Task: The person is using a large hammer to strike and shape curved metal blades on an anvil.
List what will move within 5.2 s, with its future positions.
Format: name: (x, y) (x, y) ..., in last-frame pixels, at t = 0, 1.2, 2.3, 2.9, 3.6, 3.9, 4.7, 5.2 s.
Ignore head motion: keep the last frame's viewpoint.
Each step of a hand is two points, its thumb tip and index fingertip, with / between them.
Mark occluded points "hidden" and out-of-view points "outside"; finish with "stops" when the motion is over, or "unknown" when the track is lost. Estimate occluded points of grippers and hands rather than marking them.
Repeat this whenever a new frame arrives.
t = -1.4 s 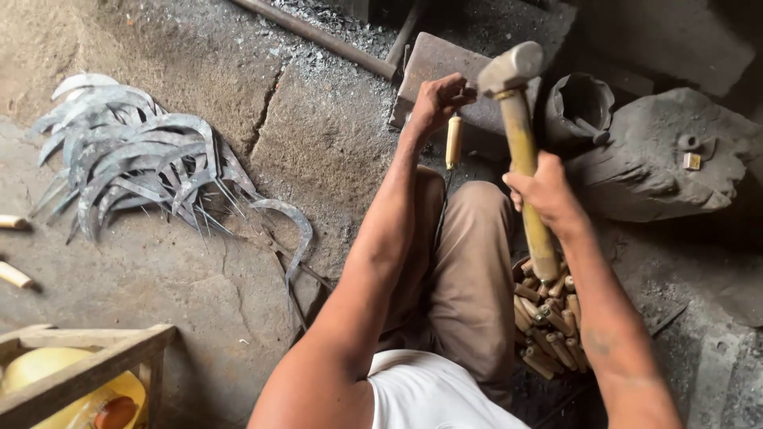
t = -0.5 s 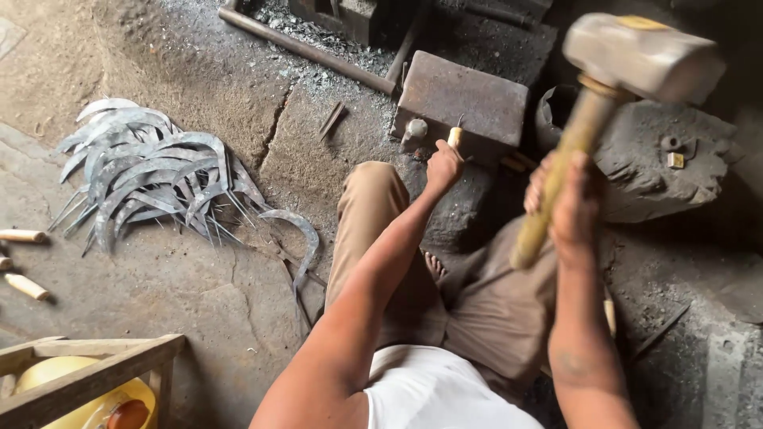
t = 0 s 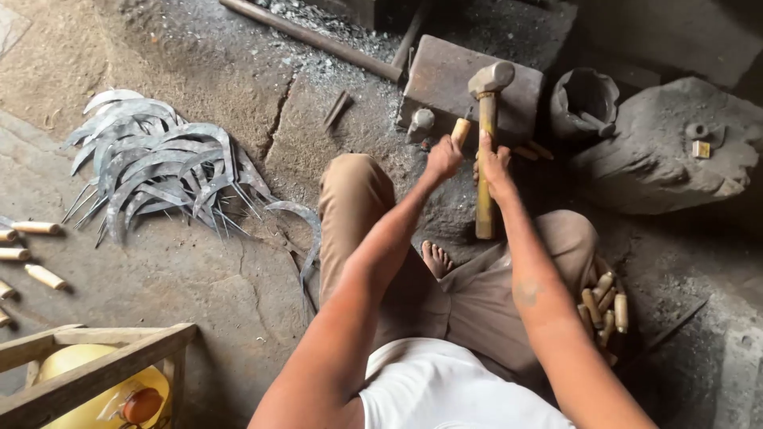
large hammer with wooden handle: (488, 133) (500, 140) (547, 148) (523, 147) (583, 93) (630, 57) (537, 100) (512, 127)
sickle with wooden handle: (448, 157) (450, 152) (438, 143) (438, 148) (455, 141) (459, 137) (454, 142) (454, 143)
left hand: (457, 136)/(452, 142) (457, 126)/(453, 135) (483, 123)/(475, 128) (477, 118)/(458, 112) (467, 115)/(467, 137) (470, 121)/(472, 141) (467, 127)/(467, 149) (468, 120)/(470, 145)
right hand: (484, 133)/(481, 158) (493, 133)/(494, 157) (527, 154)/(523, 178) (509, 136)/(513, 153) (596, 71)/(564, 103) (612, 38)/(581, 72) (527, 90)/(521, 114) (501, 118)/(500, 138)

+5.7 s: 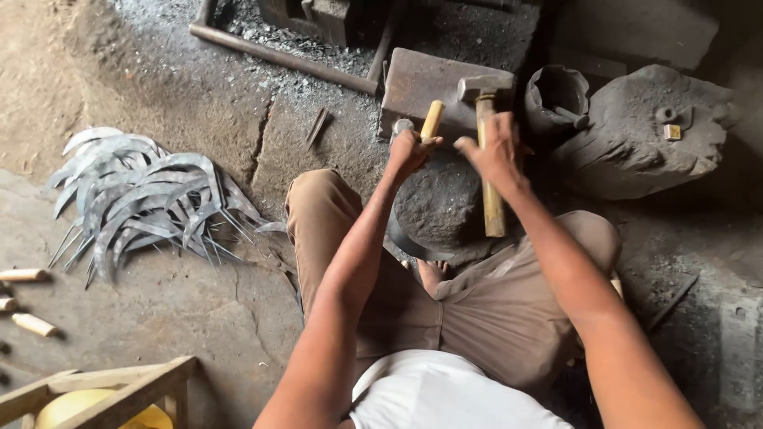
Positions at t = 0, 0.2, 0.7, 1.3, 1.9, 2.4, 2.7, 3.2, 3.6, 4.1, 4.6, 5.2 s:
large hammer with wooden handle: (488, 143) (486, 141) (486, 141) (471, 140) (463, 137) (459, 132) (483, 118) (479, 151) (481, 166) (490, 156) (489, 157) (572, 93)
sickle with wooden handle: (403, 179) (405, 159) (406, 141) (389, 152) (392, 155) (398, 153) (394, 151) (394, 150) (396, 165) (449, 124) (447, 110) (457, 109)
left hand: (439, 135)/(426, 149) (433, 118)/(423, 132) (400, 160)/(410, 172) (381, 163)/(390, 173) (389, 164)/(397, 176) (391, 164)/(398, 173) (388, 161)/(395, 171) (386, 161)/(386, 162) (385, 174)/(377, 177) (405, 157)/(406, 169) (430, 155)/(443, 166) (427, 150)/(433, 176)
right hand: (450, 149)/(476, 129) (413, 227)/(427, 207) (427, 185)/(434, 179) (455, 147)/(466, 143) (447, 144)/(461, 136) (448, 146)/(462, 136) (460, 133)/(477, 124) (458, 157)/(466, 155) (440, 170)/(445, 132) (431, 164)/(436, 168) (488, 159)/(491, 160) (535, 105)/(551, 100)

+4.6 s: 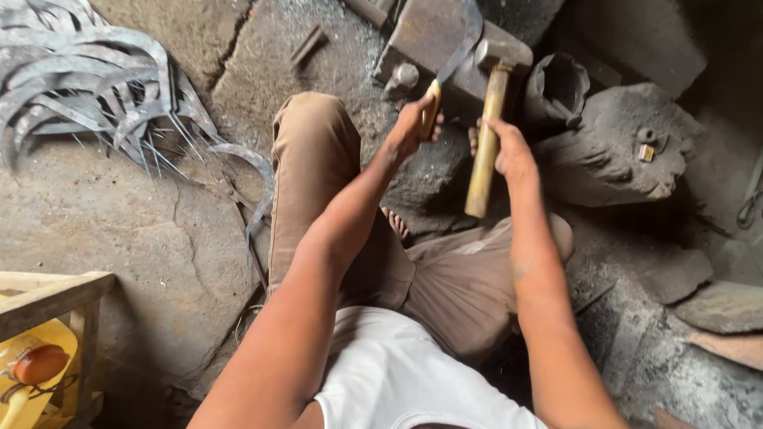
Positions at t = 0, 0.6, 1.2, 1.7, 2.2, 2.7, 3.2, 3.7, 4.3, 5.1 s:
large hammer with wooden handle: (492, 113) (629, 52) (597, 67) (491, 134) (549, 114) (531, 90) (510, 102) (505, 99) (509, 92) (537, 83)
sickle with wooden handle: (463, 50) (473, 52) (482, 48) (471, 44) (456, 82) (451, 71) (446, 78) (432, 82) (421, 74) (458, 86)
left hand: (431, 95)/(440, 112) (430, 88)/(427, 120) (433, 83)/(427, 111) (436, 90)/(422, 101) (449, 131)/(439, 140) (442, 116)/(439, 135) (439, 119)/(434, 139) (434, 123)/(426, 149) (429, 122)/(425, 149) (427, 117)/(420, 135)
right hand: (489, 115)/(489, 118) (579, 58)/(596, 58) (514, 93)/(523, 93) (476, 141)/(488, 136) (522, 110)/(540, 109) (495, 98)/(508, 100) (484, 113)/(497, 115) (484, 101)/(497, 102) (488, 98)/(503, 96) (508, 82)/(524, 89)

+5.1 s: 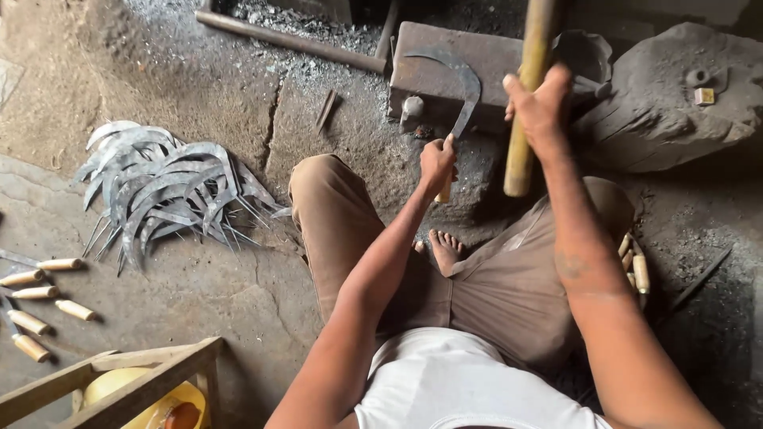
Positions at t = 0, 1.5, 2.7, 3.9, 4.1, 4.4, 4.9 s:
large hammer with wooden handle: (533, 66) (484, 90) (450, 85) (483, 98) (487, 110) (484, 121) (475, 122)
sickle with wooden handle: (471, 95) (459, 103) (463, 130) (298, 265) (250, 286) hidden hidden
left hand: (451, 134)/(451, 152) (445, 132)/(452, 155) (457, 143)/(457, 168) (317, 275)/(311, 278) (286, 296)/(283, 304) (154, 285)/(154, 292) (319, 261)/(315, 257)
right hand: (508, 76)/(528, 74) (466, 93)/(489, 91) (442, 79)/(454, 101) (467, 123)/(483, 111) (473, 127)/(488, 122) (466, 129)/(478, 115) (461, 133)/(478, 111)

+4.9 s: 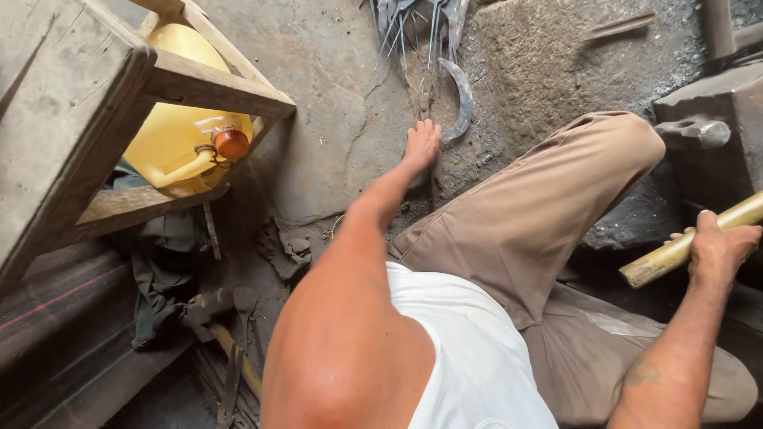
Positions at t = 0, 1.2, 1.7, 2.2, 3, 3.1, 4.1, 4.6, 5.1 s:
large hammer with wooden handle: (721, 226) outside outside outside outside (758, 267) (750, 307) (721, 279) outside
curved sickle blade with bare tang: (463, 117) (750, 126) (670, 183) (657, 182) (669, 206) (634, 219) (647, 183) (624, 163) (616, 173)
left hand: (434, 141)/(435, 134) (715, 205)/(694, 209) (687, 236)/(677, 251) (668, 227)/(653, 242) (665, 251)/(640, 263) (664, 250)/(640, 263) outside (653, 198)/(643, 209) (651, 205)/(641, 214)
right hand: (699, 218)/(734, 222) (749, 241)/(721, 227) outside (711, 298)/(724, 302) (737, 268)/(748, 276) (710, 263)/(724, 269) (678, 275)/(680, 267) (687, 272)/(698, 286) outside

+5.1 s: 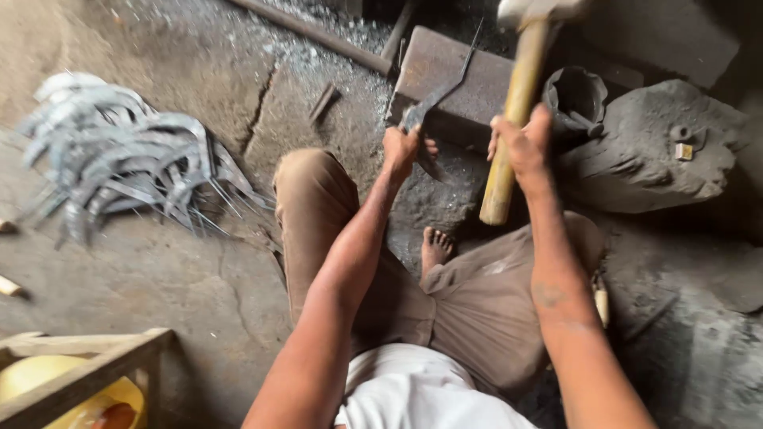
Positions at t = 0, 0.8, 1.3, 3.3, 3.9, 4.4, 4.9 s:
large hammer with wooden handle: (519, 98) (501, 109) (489, 108) (536, 122) stops
curved sickle blade with bare tang: (423, 107) (428, 110) (409, 135) (376, 118) (392, 123) (411, 123) (514, 237)
short wooden handle: hidden hidden hidden hidden hidden (547, 255) (715, 215)
left hand: (420, 121)/(424, 131) (418, 135)/(417, 122) (405, 140)/(399, 146) (378, 123)/(386, 131) (396, 127)/(402, 138) (405, 131)/(421, 144) (480, 240)/(471, 257)
right hand: (496, 116)/(510, 108) (493, 115)/(492, 130) (484, 110)/(488, 122) (561, 175)/(573, 182) (532, 236)/(545, 236) (541, 247)/(539, 239) outside

